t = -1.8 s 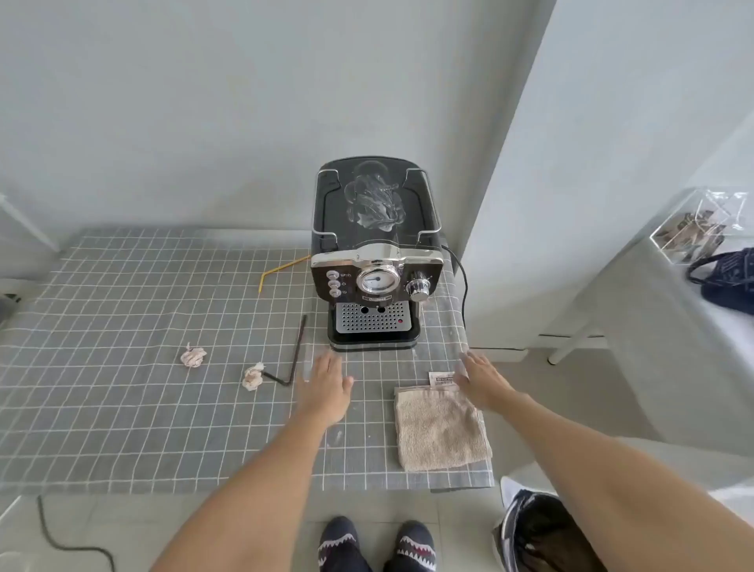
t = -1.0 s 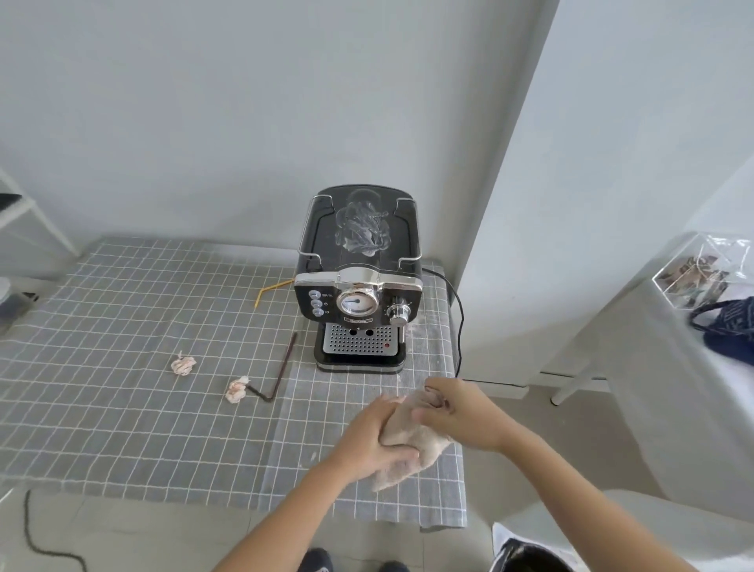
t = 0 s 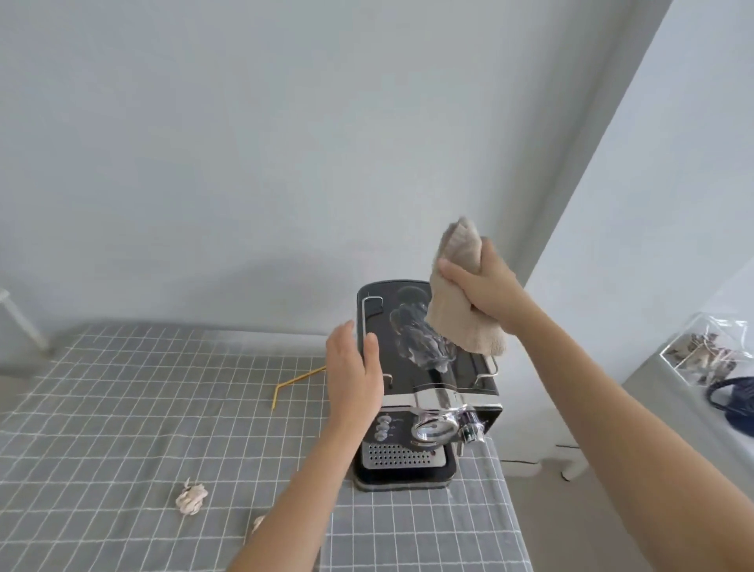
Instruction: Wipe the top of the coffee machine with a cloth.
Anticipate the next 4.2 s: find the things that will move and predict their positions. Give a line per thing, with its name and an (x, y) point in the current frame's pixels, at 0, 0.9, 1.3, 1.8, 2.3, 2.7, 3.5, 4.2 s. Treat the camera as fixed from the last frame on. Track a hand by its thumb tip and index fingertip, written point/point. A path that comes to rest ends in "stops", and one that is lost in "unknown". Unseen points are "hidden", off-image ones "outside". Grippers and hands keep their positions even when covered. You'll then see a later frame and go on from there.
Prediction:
beige cloth: (462, 295) (424, 310) (421, 311) (423, 317) (429, 339) (430, 345) (435, 334) (433, 320)
left hand: (370, 335)/(359, 322) (365, 346)/(360, 328) stops
right hand: (439, 258)/(458, 249) (391, 302)/(395, 283) (391, 299)/(391, 284) (392, 306)/(393, 294) (400, 329)/(393, 309) (396, 349)/(403, 313) (423, 352)/(434, 332) (427, 333)/(430, 321)

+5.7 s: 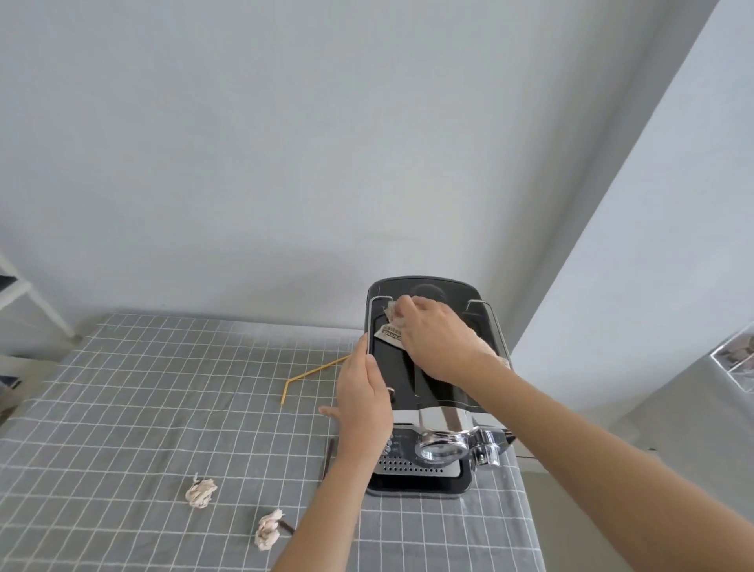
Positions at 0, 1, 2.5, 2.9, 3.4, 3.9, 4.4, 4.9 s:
beige cloth: (406, 327) (496, 346) (443, 333) (463, 343) (446, 419) (455, 403) (459, 389) (490, 358)
right hand: (410, 325)/(400, 312) (465, 287)/(454, 276) (400, 327)/(392, 305) (397, 322)/(383, 306) (469, 412)/(411, 418) (437, 402)/(406, 386) (447, 377)/(402, 375) (464, 305)/(459, 309)

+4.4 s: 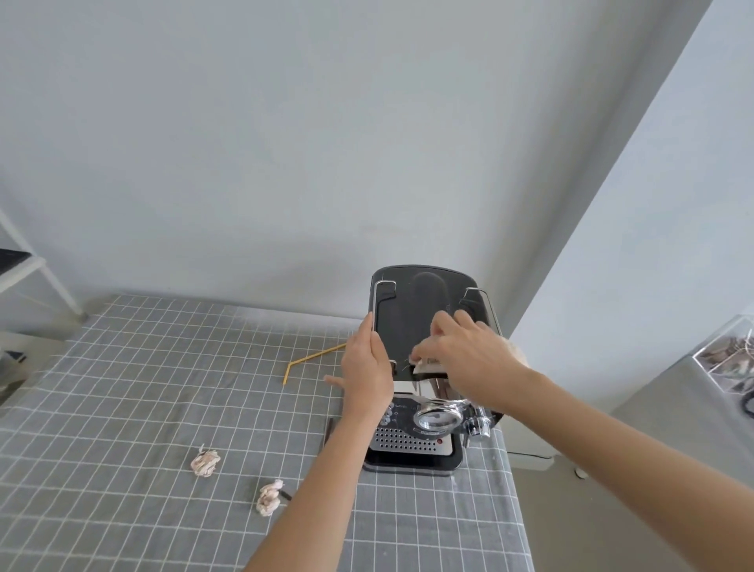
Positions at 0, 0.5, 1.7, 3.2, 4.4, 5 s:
beige cloth: (454, 363) (482, 341) (443, 366) (445, 378) (471, 444) (497, 370)
right hand: (443, 352)/(402, 350) (461, 290)/(456, 294) (415, 335)/(397, 324) (424, 361)/(412, 369) (487, 480)/(478, 428) (518, 399)/(516, 374)

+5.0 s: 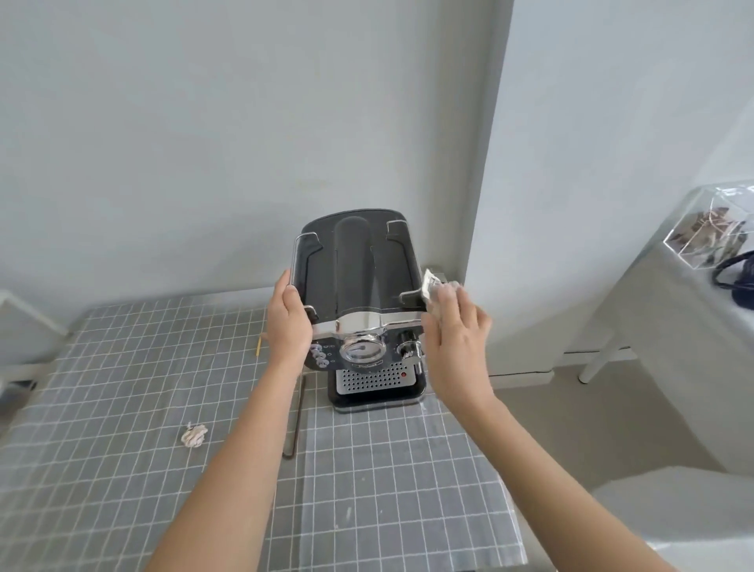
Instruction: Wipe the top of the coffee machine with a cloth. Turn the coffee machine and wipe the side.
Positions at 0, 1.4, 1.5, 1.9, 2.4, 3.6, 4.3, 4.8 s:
beige cloth: (441, 297) (461, 480) (461, 480) (461, 480) (461, 480) (445, 315) (438, 357) (443, 431)
black coffee machine: (359, 304) (362, 301) (360, 302) (360, 304) (372, 311) stops
left hand: (287, 289)/(288, 269) (294, 268)/(295, 267) (293, 265)/(296, 266) (321, 230)/(327, 239) (346, 231)/(350, 241) (442, 250)/(388, 222) stops
right hand: (433, 317)/(432, 294) (417, 254)/(415, 270) (416, 257)/(411, 271) (395, 294)/(390, 311) (370, 324)/(358, 333) (498, 296)/(482, 290) (481, 341)/(459, 335) (485, 422)/(496, 388)

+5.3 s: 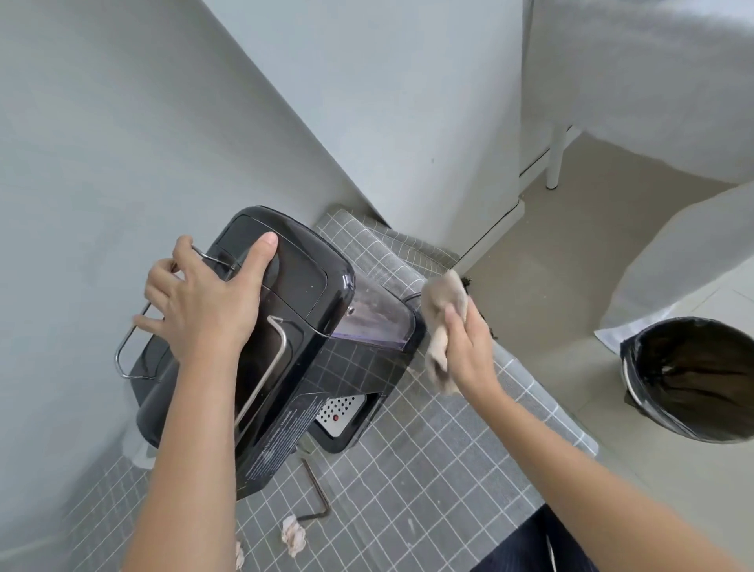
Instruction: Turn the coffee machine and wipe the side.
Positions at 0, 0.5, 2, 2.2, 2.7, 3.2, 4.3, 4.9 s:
beige cloth: (442, 324) (364, 288) (392, 309) (414, 320) (406, 382) (262, 263) (366, 288) (440, 465)
left hand: (267, 237)/(192, 238) (267, 239)/(190, 239) (267, 241)/(190, 238) (267, 241)/(191, 239) (217, 257)/(193, 248) (165, 296)/(157, 269) (155, 302)/(147, 274) (154, 300)/(147, 274)
right hand: (451, 302)/(433, 310) (373, 278)/(348, 264) (402, 288)/(376, 288) (417, 318)/(415, 300) (415, 343)/(391, 352) (254, 282)/(240, 282) (391, 261)/(360, 304) (441, 458)/(401, 449)

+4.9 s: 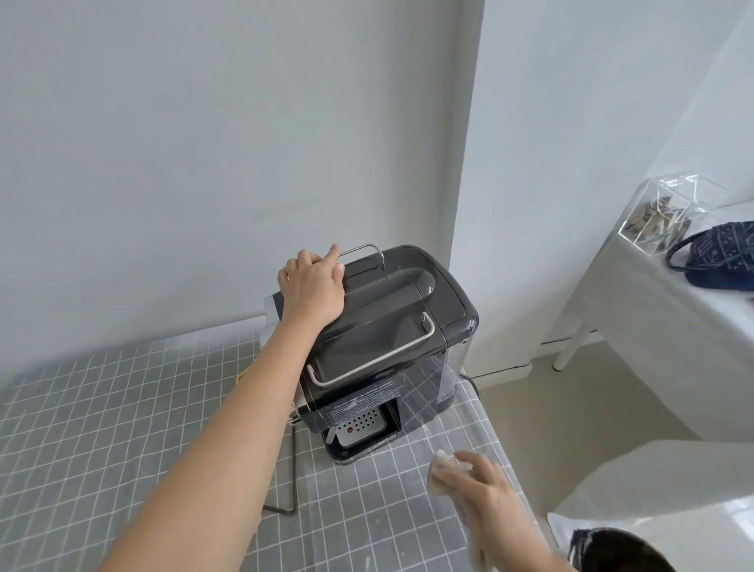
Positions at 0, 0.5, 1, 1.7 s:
beige cloth: (457, 495) (432, 504) stops
black coffee machine: (371, 351) (375, 338) (361, 329) (351, 325)
left hand: (335, 261)/(333, 244) (320, 258)/(323, 262) (289, 273)/(299, 279) (271, 305)/(271, 309)
right hand: (455, 494)/(429, 468) (388, 342)/(376, 356) (417, 291)/(410, 301) (398, 266)/(391, 277)

